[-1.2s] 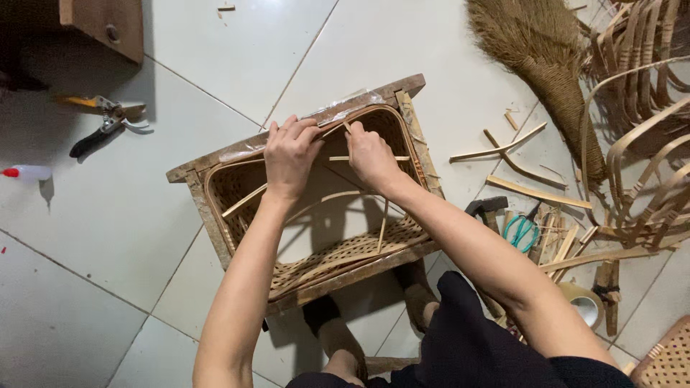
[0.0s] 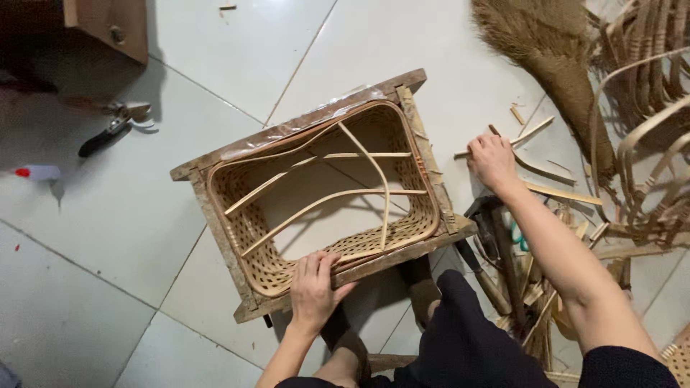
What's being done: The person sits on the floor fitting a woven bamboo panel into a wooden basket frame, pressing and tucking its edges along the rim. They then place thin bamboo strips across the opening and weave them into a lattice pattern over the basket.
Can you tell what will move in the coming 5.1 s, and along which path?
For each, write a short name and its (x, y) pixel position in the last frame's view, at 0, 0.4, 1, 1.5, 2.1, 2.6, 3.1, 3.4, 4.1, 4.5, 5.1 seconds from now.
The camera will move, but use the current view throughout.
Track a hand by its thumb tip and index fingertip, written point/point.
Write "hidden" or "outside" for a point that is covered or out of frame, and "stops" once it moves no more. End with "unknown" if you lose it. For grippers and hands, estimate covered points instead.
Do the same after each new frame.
woven bamboo basket in wooden frame: (321, 196) (324, 195) (326, 196) (323, 191) (324, 196) (321, 195) (325, 194) (326, 196) (330, 194) (321, 200) (336, 201)
curved pale bamboo strip: (509, 144) (511, 128) (349, 204) (354, 201) (354, 204) (347, 196) stops
flat yellow bamboo strip: (552, 192) (552, 192) (552, 192) (552, 192) (552, 192) (552, 192) (552, 192) (552, 192) (552, 192) (552, 192) (452, 167)
left hand: (351, 285)/(334, 259) (351, 284)/(337, 260) (355, 285)/(339, 266) (307, 143)/(302, 127) (303, 133)/(303, 131) (272, 156)/(266, 140) (270, 150)/(267, 146) (268, 145)/(264, 144) (328, 290)/(316, 268) (329, 298)/(317, 273) (351, 297)/(333, 281)
right hand: (470, 155)/(470, 147) (451, 104)/(460, 97) (338, 131)/(336, 133) (330, 137)/(337, 131) (325, 149)/(327, 139) (289, 149)/(282, 111) (287, 149)/(275, 121) (284, 146)/(272, 120) (339, 280)/(319, 266) (474, 146)/(468, 141) (448, 74)/(436, 74)

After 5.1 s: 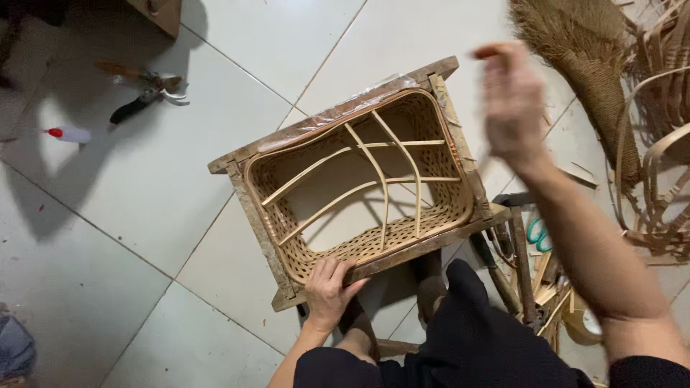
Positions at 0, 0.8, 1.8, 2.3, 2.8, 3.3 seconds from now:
flat yellow bamboo strip: (491, 151) (364, 198) (359, 204) (356, 185) stops
dark bent bamboo strip: (574, 176) (574, 176) (574, 176) (547, 162) (400, 108) (329, 209)
left hand: (366, 281)/(350, 263) (320, 161)/(308, 142) (309, 137)/(307, 132) (293, 147)/(291, 137) stops
right hand: (489, 61)/(476, 61) (335, 131)/(340, 127) (330, 149)/(331, 137) (522, 136)/(531, 133) (394, 88)/(383, 89) (308, 153)/(311, 154)

